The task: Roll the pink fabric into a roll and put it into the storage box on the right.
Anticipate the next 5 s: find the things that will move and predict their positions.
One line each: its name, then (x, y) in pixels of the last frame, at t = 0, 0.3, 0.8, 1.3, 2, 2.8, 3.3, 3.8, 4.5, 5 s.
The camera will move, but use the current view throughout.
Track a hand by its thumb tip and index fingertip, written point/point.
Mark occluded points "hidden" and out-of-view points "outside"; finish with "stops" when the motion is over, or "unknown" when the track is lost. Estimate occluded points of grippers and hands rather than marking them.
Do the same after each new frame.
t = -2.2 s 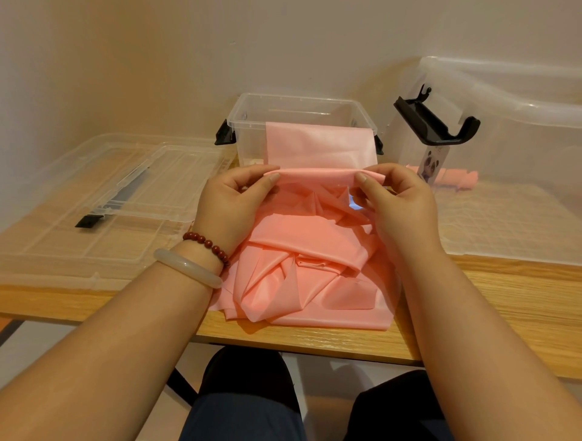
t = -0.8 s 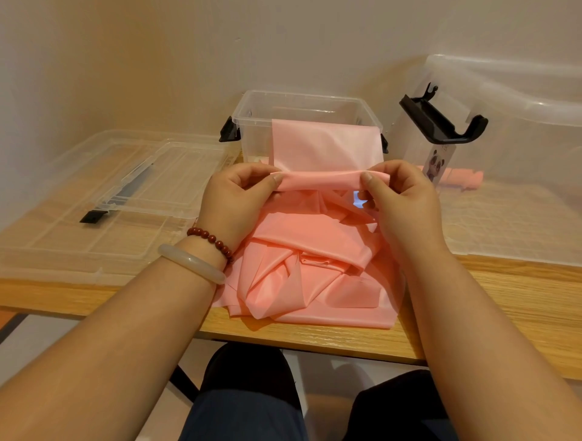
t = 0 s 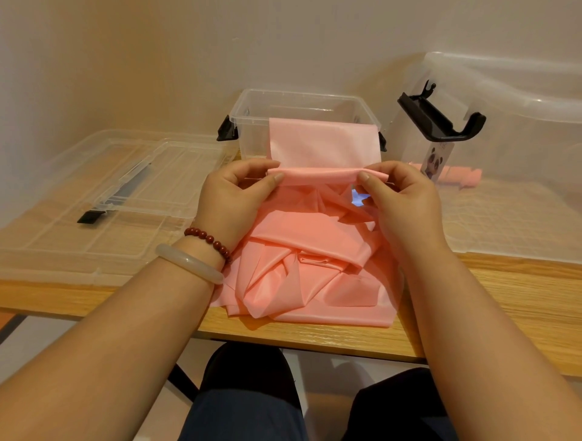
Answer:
right hand: (365, 173)/(361, 172) (366, 174)/(368, 167) (364, 174)/(359, 167) (367, 172)/(369, 170) (360, 175)/(363, 171) (368, 170)/(367, 170) (365, 172)/(362, 171) (367, 169)/(370, 167) (365, 170)/(365, 172) (354, 177)/(358, 168)

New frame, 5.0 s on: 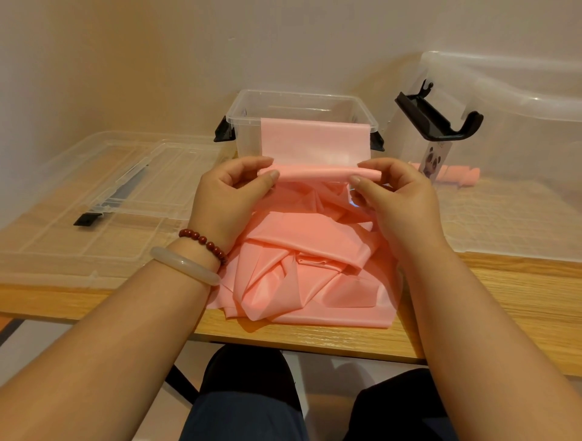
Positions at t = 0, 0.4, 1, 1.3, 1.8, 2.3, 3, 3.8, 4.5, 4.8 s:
right hand: (351, 177)/(356, 168) (363, 166)/(360, 170) (357, 171)/(358, 167) (362, 167)/(360, 170) (349, 173)/(355, 162) (361, 165)/(369, 157) (358, 166)/(364, 164) (363, 163)/(366, 165) (352, 168)/(352, 166) (356, 167)/(364, 157)

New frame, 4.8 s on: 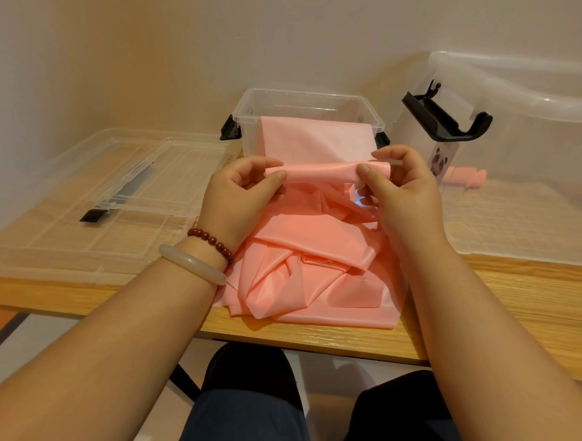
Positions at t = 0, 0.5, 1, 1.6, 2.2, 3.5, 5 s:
left hand: (279, 175)/(281, 166) (271, 167)/(273, 159) (268, 168)/(273, 162) (268, 170)/(275, 157) (268, 165)/(271, 162) (287, 180)/(283, 160) (261, 164)/(270, 153)
right hand: (363, 167)/(371, 157) (355, 167)/(357, 163) (352, 170)/(362, 155) (363, 164)/(369, 152) (357, 166)/(358, 163) (367, 151)/(354, 145) (360, 164)/(357, 167)

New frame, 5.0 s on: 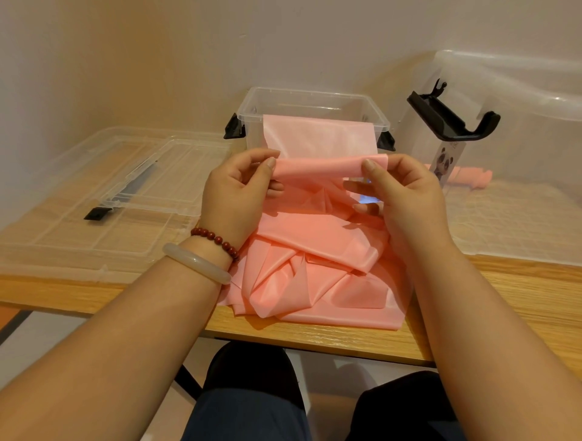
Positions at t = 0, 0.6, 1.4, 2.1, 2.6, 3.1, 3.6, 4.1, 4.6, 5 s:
left hand: (265, 163)/(274, 152) (273, 174)/(278, 162) (282, 170)/(280, 156) (274, 170)/(277, 157) (276, 165)/(280, 159) (277, 170)/(281, 153) (276, 163)/(278, 160) (282, 172)/(281, 154) (277, 163)/(279, 167) (278, 163)/(279, 163)
right hand: (365, 163)/(362, 166) (357, 173)/(360, 159) (356, 173)/(360, 158) (365, 167)/(365, 161) (363, 170)/(363, 169) (364, 179)/(366, 168) (366, 171)/(363, 168) stops

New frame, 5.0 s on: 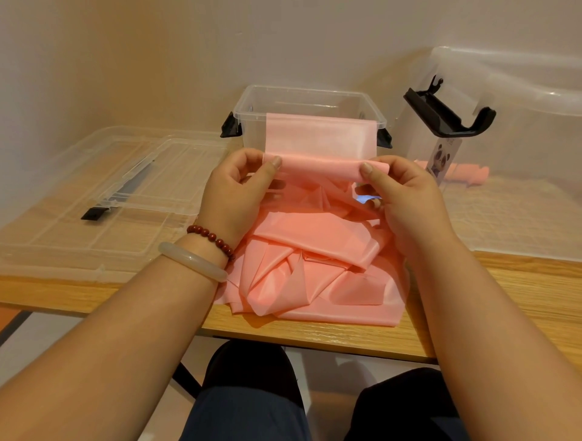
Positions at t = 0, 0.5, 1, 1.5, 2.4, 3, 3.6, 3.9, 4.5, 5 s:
left hand: (274, 161)/(276, 161) (274, 167)/(278, 155) (275, 167)/(281, 153) (274, 165)/(276, 151) (280, 170)/(275, 148) (280, 163)/(279, 159) (275, 166)/(276, 160) (270, 165)/(276, 152) (277, 167)/(278, 158) (274, 169)/(276, 158)
right hand: (363, 166)/(358, 166) (367, 160)/(361, 160) (361, 166)/(358, 163) (348, 178)/(356, 163) (367, 161)/(362, 163) (357, 172)/(358, 163) (349, 180)/(360, 153) (347, 182)/(354, 160) (363, 163)/(364, 160) (357, 168)/(358, 165)

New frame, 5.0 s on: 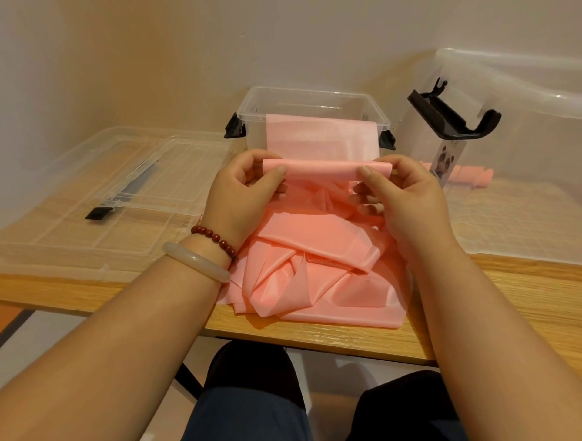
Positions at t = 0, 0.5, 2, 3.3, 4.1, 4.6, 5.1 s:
left hand: (278, 170)/(280, 159) (277, 167)/(279, 161) (282, 172)/(282, 162) (284, 165)/(280, 167) (295, 184)/(290, 161) (287, 172)/(287, 156) (293, 175)/(287, 170)
right hand: (361, 170)/(362, 167) (369, 162)/(363, 160) (363, 165)/(366, 158) (349, 182)/(360, 160) (360, 170)/(361, 163) (364, 167)/(369, 152) (362, 165)/(362, 170)

